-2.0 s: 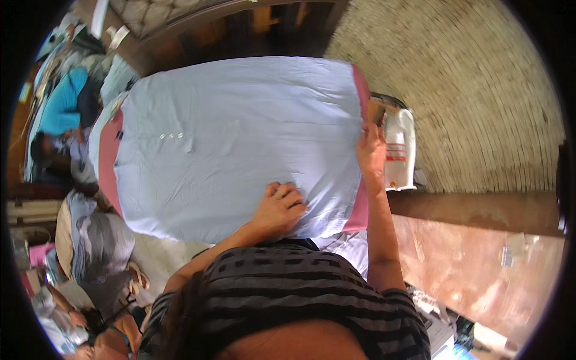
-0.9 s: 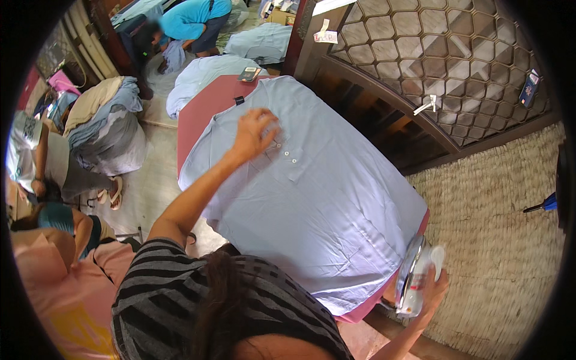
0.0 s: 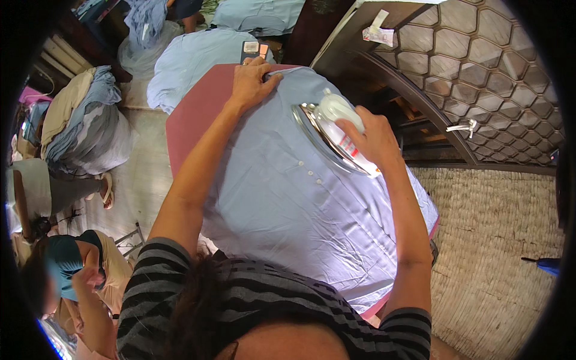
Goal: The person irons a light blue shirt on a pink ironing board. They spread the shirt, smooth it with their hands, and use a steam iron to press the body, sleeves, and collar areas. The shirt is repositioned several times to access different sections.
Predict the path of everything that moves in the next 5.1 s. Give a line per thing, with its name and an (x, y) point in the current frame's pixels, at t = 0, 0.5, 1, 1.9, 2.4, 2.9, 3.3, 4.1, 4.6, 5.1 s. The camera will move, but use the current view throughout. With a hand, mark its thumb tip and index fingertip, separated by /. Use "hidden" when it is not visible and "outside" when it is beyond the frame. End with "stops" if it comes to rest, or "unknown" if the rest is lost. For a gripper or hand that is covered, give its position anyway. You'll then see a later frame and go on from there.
white steam iron: (340, 135) (342, 136) (320, 121) (326, 141) (332, 149) (330, 146) (321, 141) (255, 144) (223, 140) (220, 180)
left hand: (280, 77)/(271, 72) (279, 76)/(271, 72) (276, 97)/(274, 90) (348, 232)/(352, 217) (316, 216)/(320, 204) (219, 127)/(207, 124) (218, 123)/(209, 124) (205, 126)/(199, 132) (191, 166)/(187, 169) (188, 170)/(187, 168)
right hand: (340, 123)/(358, 125) (342, 125)/(355, 126) (313, 111)/(329, 108) (311, 115)/(322, 110) (318, 123)/(332, 122) (325, 126)/(341, 127) (325, 133)/(334, 123) (246, 135)/(265, 121) (195, 116)/(223, 106) (200, 157)/(225, 150)

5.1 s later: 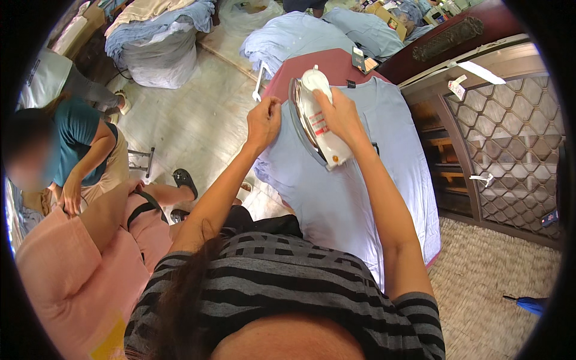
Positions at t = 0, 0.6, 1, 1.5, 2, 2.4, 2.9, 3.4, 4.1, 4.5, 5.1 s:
white steam iron: (318, 120) (310, 113) (309, 106) (326, 170) (337, 183) (356, 204) (358, 190) (351, 219) (347, 174) (344, 175) (350, 172)
left hand: (279, 104)/(277, 103) (275, 117)/(271, 114) (270, 118)/(267, 116) (298, 109)/(307, 96) (331, 120)/(334, 109) (354, 128)/(349, 120) (353, 121)/(349, 114) (346, 151)/(358, 149) (342, 126)/(360, 123) (342, 127)/(361, 121) (346, 123)/(361, 118)
right hand: (315, 93)/(326, 105) (311, 97)/(321, 105) (308, 91)/(315, 97) (329, 170)/(336, 172) (337, 187)/(343, 193) (365, 203)/(364, 215) (364, 192)/(367, 199) (359, 220)/(357, 230) (353, 177)/(355, 186) (344, 182)/(348, 184) (355, 178)/(357, 183)

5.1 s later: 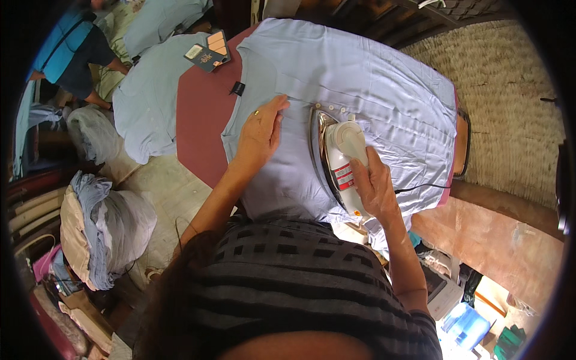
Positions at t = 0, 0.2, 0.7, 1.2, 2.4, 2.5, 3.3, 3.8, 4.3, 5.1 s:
white steam iron: (342, 165) (345, 174) (326, 157) (329, 158) (390, 125) (386, 126) (402, 117) (390, 114) (389, 133) (419, 133)
left hand: (280, 119)/(284, 100) (277, 119)/(281, 102) (263, 121)/(264, 103) (266, 123)/(264, 106) (308, 126)/(313, 121) (308, 126)/(313, 122) (316, 122)/(316, 111) (318, 124)/(310, 99) (318, 125)/(314, 100) (342, 126)/(333, 99)
right hand: (352, 167)/(357, 163) (355, 168)/(360, 166) (336, 149)/(343, 145) (341, 161)/(349, 155) (395, 125)/(392, 117) (393, 126)/(390, 117) (401, 111)/(398, 107) (387, 98)/(387, 101) (396, 136)/(391, 126) (420, 125)/(417, 123)

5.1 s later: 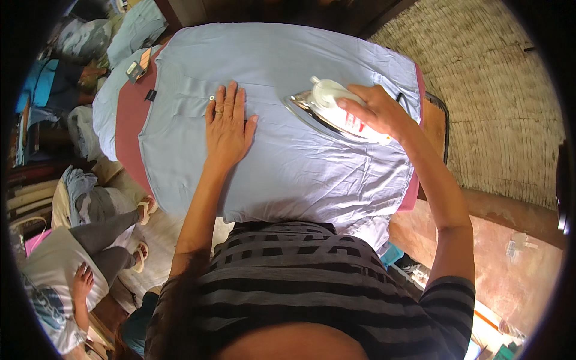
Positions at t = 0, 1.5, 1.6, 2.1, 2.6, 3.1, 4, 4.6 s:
light blue buttoned shirt: (275, 121) (275, 121) (275, 121) (275, 121) (304, 112) (315, 126) (313, 134) (296, 130)
white steam iron: (339, 112) (441, 143) (440, 142) (448, 150) stops
left hand: (253, 116)/(240, 90) (402, 119)/(408, 115) (405, 116)/(411, 116) (403, 117)/(411, 118) (420, 120)/(421, 120) (426, 137)/(429, 135) (192, 140)/(178, 137) (184, 130)/(177, 139)
right hand: (337, 102)/(346, 104) (455, 130)/(451, 138) (454, 129)/(449, 136) (403, 169)/(415, 159) (401, 168)/(407, 167) (422, 187)/(427, 184) (357, 119)/(356, 104) (266, 130)/(263, 128)

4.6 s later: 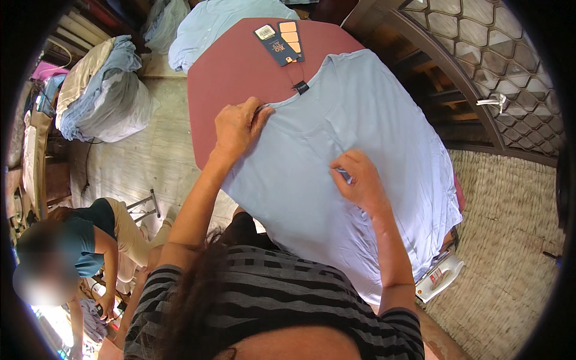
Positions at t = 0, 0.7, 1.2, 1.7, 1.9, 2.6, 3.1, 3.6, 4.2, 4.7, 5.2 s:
light blue buttoned shirt: (353, 184) (362, 190) (363, 196) (361, 189) stops
white steam iron: (437, 276) (437, 276) (437, 276) (437, 276) (439, 271) (452, 241) (374, 83) (372, 74) (365, 63) (365, 72) (367, 71)
left hand: (273, 108)/(259, 109) (343, 67)/(334, 55) (337, 59)/(337, 53) (345, 69)/(357, 52) (339, 63)/(350, 46) (334, 60)/(336, 46) (331, 60)/(323, 57) (323, 60)/(317, 55) (322, 61)/(318, 57) (308, 57)/(307, 52) (294, 120)/(291, 107)
right hand: (336, 169)/(336, 166) (384, 72)/(383, 67) (374, 55)/(372, 52) (428, 241)/(437, 239) (433, 279)/(447, 285) (466, 238)/(464, 239) (383, 74)/(395, 77) (376, 63)/(389, 66) (368, 48)/(382, 52) (368, 57)/(381, 59) (370, 55)/(384, 58)

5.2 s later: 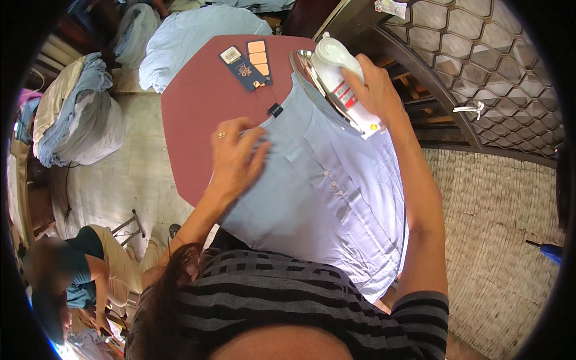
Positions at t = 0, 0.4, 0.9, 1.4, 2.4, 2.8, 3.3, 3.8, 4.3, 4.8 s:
white steam iron: (339, 87) (336, 87) (338, 106) (340, 106) (337, 130) (341, 138) (341, 143) (325, 150) (280, 149) (258, 159)
left hand: (268, 145)/(264, 134) (303, 130)/(292, 129) (294, 127)/(285, 128) (297, 128)/(287, 128) (232, 131)/(224, 133) (229, 129)/(220, 129) (230, 127)/(222, 129) (227, 127)/(220, 128) (219, 137)/(211, 136) (206, 175)/(199, 179)
right hand: (343, 71)/(357, 72) (336, 67)/(344, 65) (338, 85)/(349, 84) (339, 85)/(347, 83) (343, 119)/(355, 115) (346, 124)/(357, 119) (353, 135)/(361, 126) (338, 145)/(347, 132) (276, 139)/(295, 128) (238, 141)/(267, 135)

